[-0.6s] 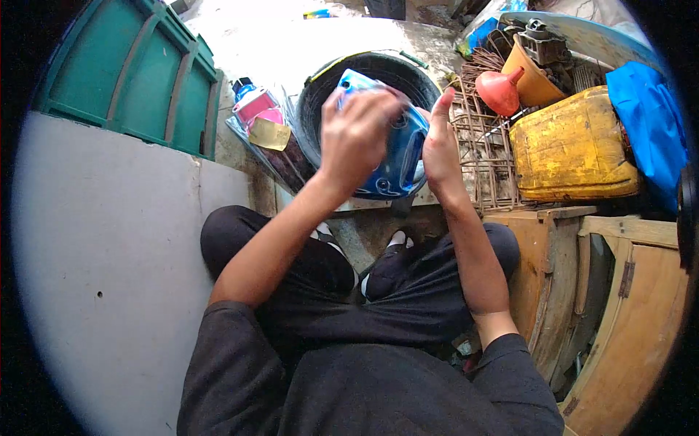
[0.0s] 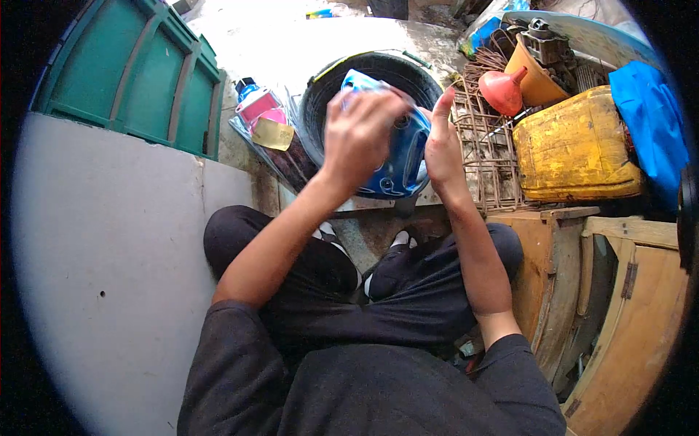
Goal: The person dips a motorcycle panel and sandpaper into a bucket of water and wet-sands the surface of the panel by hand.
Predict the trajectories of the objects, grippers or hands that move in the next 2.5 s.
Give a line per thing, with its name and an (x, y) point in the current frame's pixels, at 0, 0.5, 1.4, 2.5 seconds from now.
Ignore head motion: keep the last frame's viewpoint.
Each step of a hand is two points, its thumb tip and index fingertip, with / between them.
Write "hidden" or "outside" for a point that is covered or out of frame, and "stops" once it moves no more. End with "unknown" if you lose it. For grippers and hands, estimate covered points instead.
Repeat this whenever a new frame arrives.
small piece of sandpaper: (400, 108) (402, 117) (380, 96) (404, 111)
left hand: (390, 117)/(403, 105) (392, 123)/(407, 114) (372, 105)/(382, 93) (388, 118)/(405, 109)
right hand: (451, 92)/(403, 131) (450, 94)/(406, 136) (455, 95)/(403, 127) (465, 99)/(399, 114)

